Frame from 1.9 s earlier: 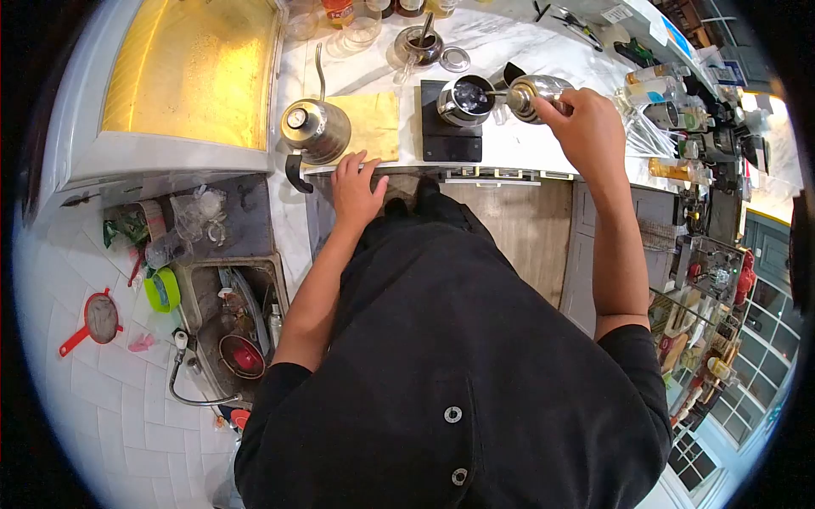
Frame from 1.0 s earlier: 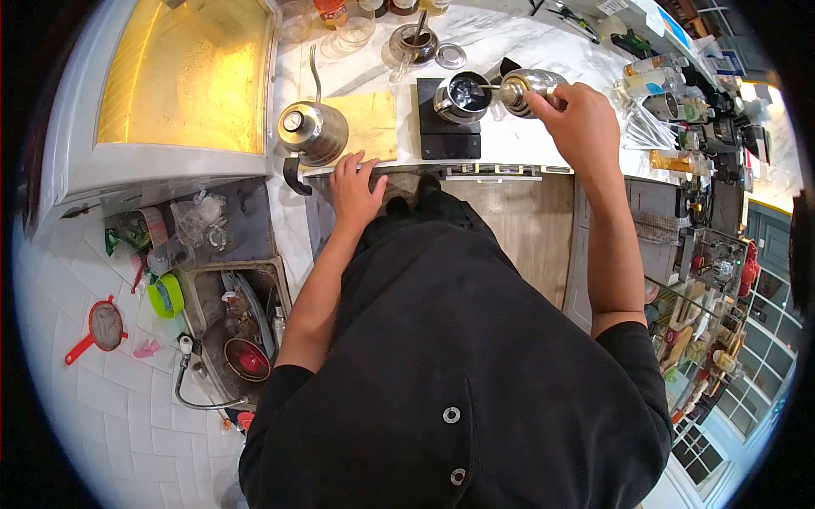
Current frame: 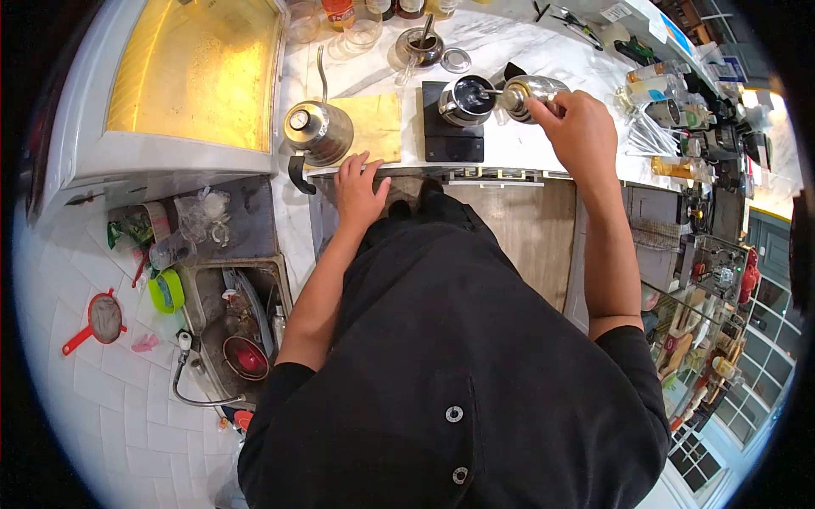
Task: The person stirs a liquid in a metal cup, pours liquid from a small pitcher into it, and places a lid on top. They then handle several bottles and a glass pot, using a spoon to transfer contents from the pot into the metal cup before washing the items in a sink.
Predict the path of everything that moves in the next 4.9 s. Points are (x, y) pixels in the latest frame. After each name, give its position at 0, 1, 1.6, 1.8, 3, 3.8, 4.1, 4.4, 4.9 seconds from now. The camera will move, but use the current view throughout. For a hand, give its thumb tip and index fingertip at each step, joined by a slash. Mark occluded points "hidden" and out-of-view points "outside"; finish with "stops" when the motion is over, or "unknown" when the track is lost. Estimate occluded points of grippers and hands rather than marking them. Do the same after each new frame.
small steel gooseneck kettle: (530, 98) (530, 153) (390, 129) (378, 114) stops
metal spoon: hidden (539, 84) (539, 84) (539, 84) (543, 80) (534, 73) (513, 74) (510, 79) (503, 76)
left hand: (387, 178)/(380, 158) (382, 180)/(373, 159) (344, 230)/(334, 215) (340, 239)/(329, 224) (438, 130)/(420, 111) (440, 109)/(435, 102) (445, 105)/(441, 106) stops
right hand: (529, 101)/(556, 117) (558, 153)/(552, 177) (408, 140)/(405, 160) (388, 128)/(385, 144) (533, 76)/(529, 76) (538, 117)/(536, 97) (520, 118)/(514, 98) (518, 124)/(510, 103) (511, 116)/(503, 99)

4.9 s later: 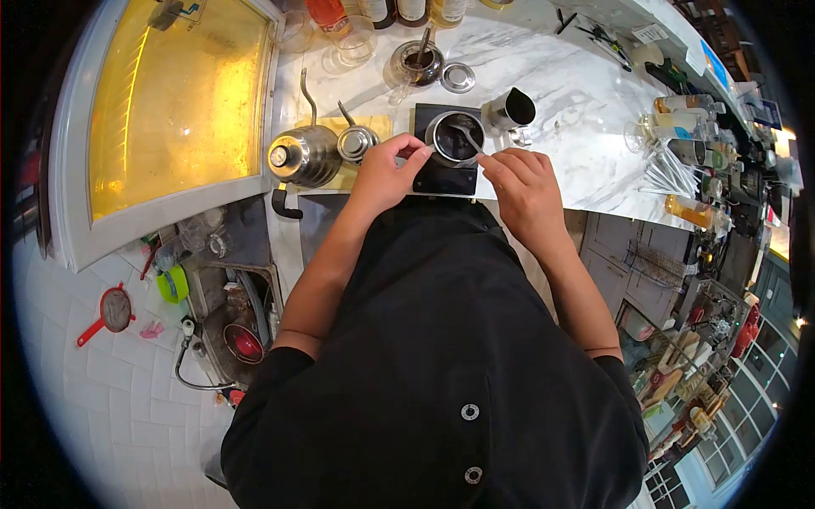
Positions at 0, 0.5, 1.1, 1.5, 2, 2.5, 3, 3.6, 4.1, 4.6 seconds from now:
metal spoon: (474, 144) (479, 143) (469, 148) (468, 147) (474, 141) (480, 144) (488, 147) (575, 118) (536, 121) (539, 123)
left hand: (428, 149)/(424, 149) (429, 149)/(423, 149) (429, 148)/(422, 150) (429, 149)/(422, 150) (427, 150)/(421, 150) (428, 149)/(422, 149) (428, 149)/(425, 147) (419, 140)/(413, 123) (421, 143)/(414, 125) (412, 150)/(404, 135)
right hand: (490, 174)/(482, 157) (501, 171)/(489, 154) (492, 173)/(479, 158) (492, 171)/(479, 157) (495, 171)/(483, 154) (502, 173)/(490, 154) (509, 178)/(500, 160) (601, 134)/(589, 124) (543, 113)/(537, 114) (516, 67)/(531, 54)

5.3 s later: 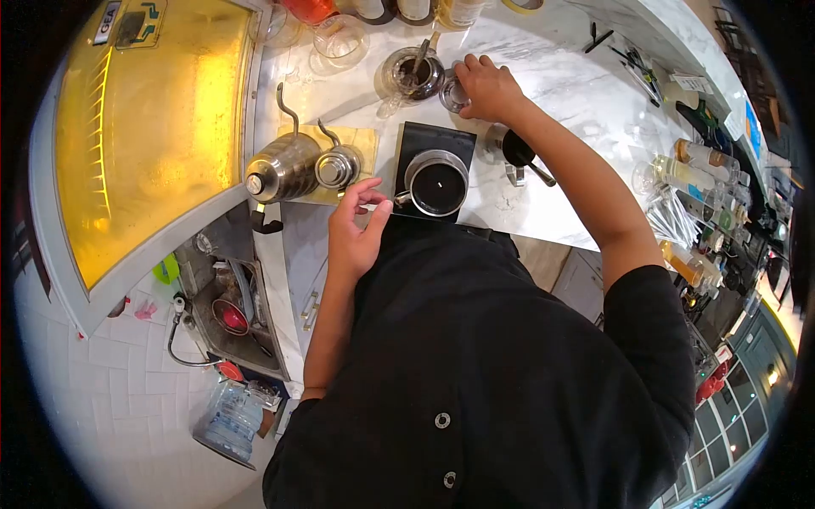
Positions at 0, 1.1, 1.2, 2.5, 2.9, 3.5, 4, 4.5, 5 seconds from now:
round metal lid: (456, 94) (462, 92) (462, 89) (441, 179) stops
clear glass cup: (339, 45) (339, 45) (339, 45) (339, 45) (339, 45) (339, 45) (339, 41) (335, 47) (343, 69)
left hand: (387, 201)/(378, 179) (392, 203)/(383, 180) (392, 202)/(383, 179) (404, 202)/(398, 191) (392, 207)/(381, 185) (291, 221)/(280, 201) (232, 55)/(232, 31) (266, 31)/(282, 1) (268, 32)/(283, 15)
right hand: (466, 108)/(461, 68) (471, 107)/(467, 64) (474, 105)/(467, 69) (446, 193)/(461, 167) (457, 200)/(477, 170) (374, 118)/(394, 64) (328, 62)/(333, 13) (331, 59)/(338, 17) (341, 89)/(341, 45)

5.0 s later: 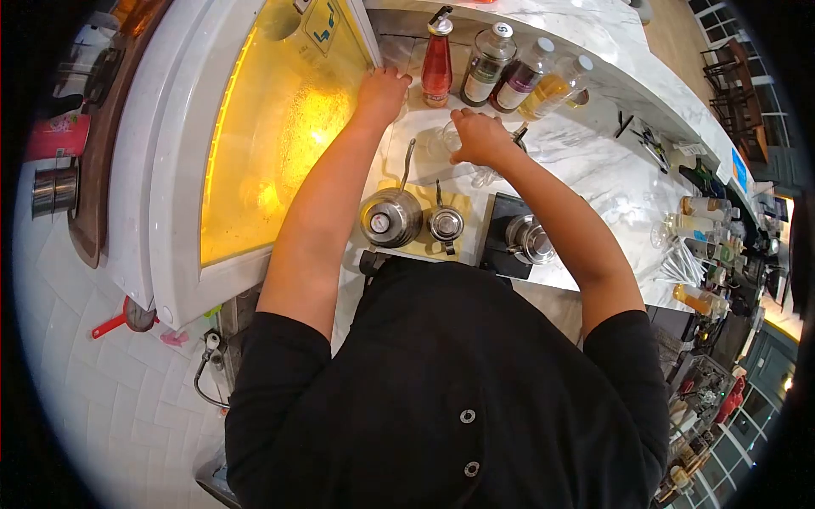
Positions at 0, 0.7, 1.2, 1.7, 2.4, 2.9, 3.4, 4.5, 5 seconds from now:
clear glass cup: (452, 140) (434, 130) (412, 117) (386, 120) (384, 127) stops
clear glass cup: (393, 99) (381, 150) (376, 158) (373, 164) stops
red syrup bottle with pourer: (437, 67) (437, 67) (437, 67) (437, 67) (437, 67) (436, 68) (504, 96) (631, 170) (630, 168)
left hand: (394, 89)/(407, 78) (374, 162)/(383, 130) (382, 177)/(379, 146) (372, 212)/(359, 181) (372, 243)/(355, 210) (378, 260)/(366, 227) (415, 269)/(408, 236) unknown
right hand: (456, 157)/(459, 119) (434, 152)/(430, 104) (415, 137)/(404, 94) (390, 137)/(377, 97) (418, 96)/(445, 81) (420, 56)/(442, 45) (506, 91)/(516, 78) (627, 158)/(632, 157) (624, 153)/(630, 151)

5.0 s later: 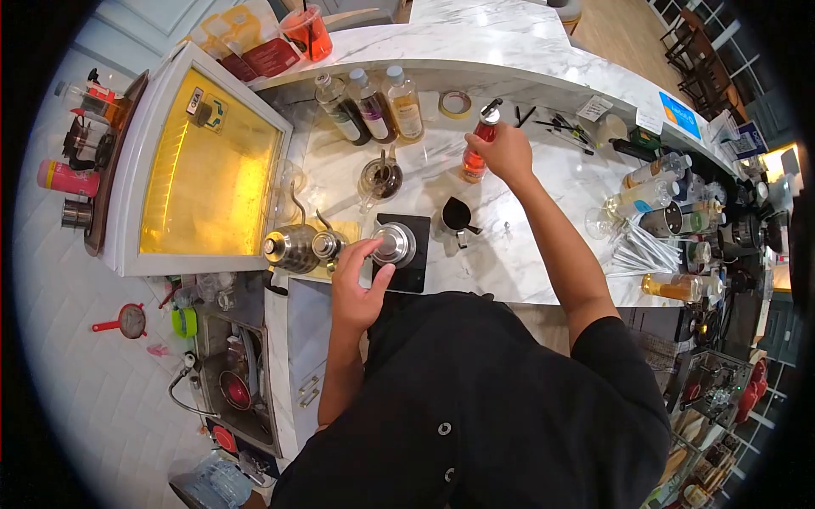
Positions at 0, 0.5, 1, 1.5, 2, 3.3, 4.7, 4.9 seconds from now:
dark bottle with green label: (343, 109) (343, 109) (343, 109) (338, 117) (331, 119) (278, 118) stops
dark bottle with purple label: (373, 108) (373, 108) (373, 108) (373, 108) (373, 108) (373, 108) (332, 116) (306, 118)
left hand: (388, 263)/(379, 240) (369, 265)/(365, 242) (299, 252)/(297, 232) (249, 259)/(247, 241) (241, 251)/(239, 234) (241, 258)/(237, 241) (250, 237)/(250, 219) (250, 236)/(248, 219)
right hand: (467, 136)/(485, 132) (475, 179)/(497, 166) (354, 143)/(370, 120) (318, 87)/(327, 74) (306, 85)/(318, 82) (263, 93)/(265, 88) (315, 92)/(322, 83) (289, 94)/(296, 83)

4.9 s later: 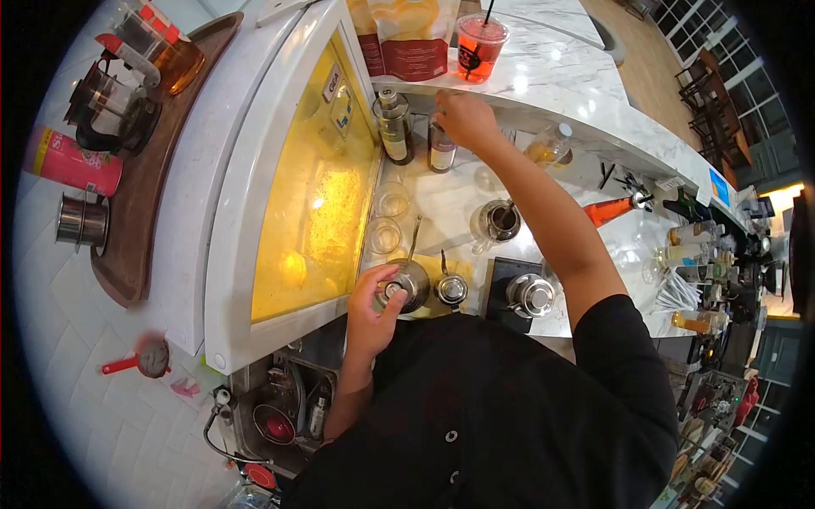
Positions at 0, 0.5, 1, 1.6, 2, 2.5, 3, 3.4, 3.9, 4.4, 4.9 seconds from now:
dark bottle with purple label: (442, 143) (426, 136) stops
yellow syrup bottle: (549, 148) (549, 148) (538, 159) (516, 154) (464, 138) (459, 134) stops
left hand: (404, 289)/(396, 265) (405, 291)/(397, 269) (437, 282)/(433, 257) (423, 283)/(417, 259) (416, 283)/(408, 259) (414, 283)/(406, 259) (425, 283)/(420, 260) (432, 279)/(426, 256) (433, 292)/(425, 268) (386, 334)/(370, 311) (344, 355)/(325, 335)
right hand: (437, 111)/(444, 99) (415, 106)/(423, 85) (547, 123)/(565, 110) (508, 118)/(520, 107) (458, 106)/(472, 94) (454, 107)/(470, 96) (510, 166)/(518, 145) (513, 160)/(519, 137) (514, 153)/(520, 132) (397, 134)/(381, 86) (128, 56)/outside

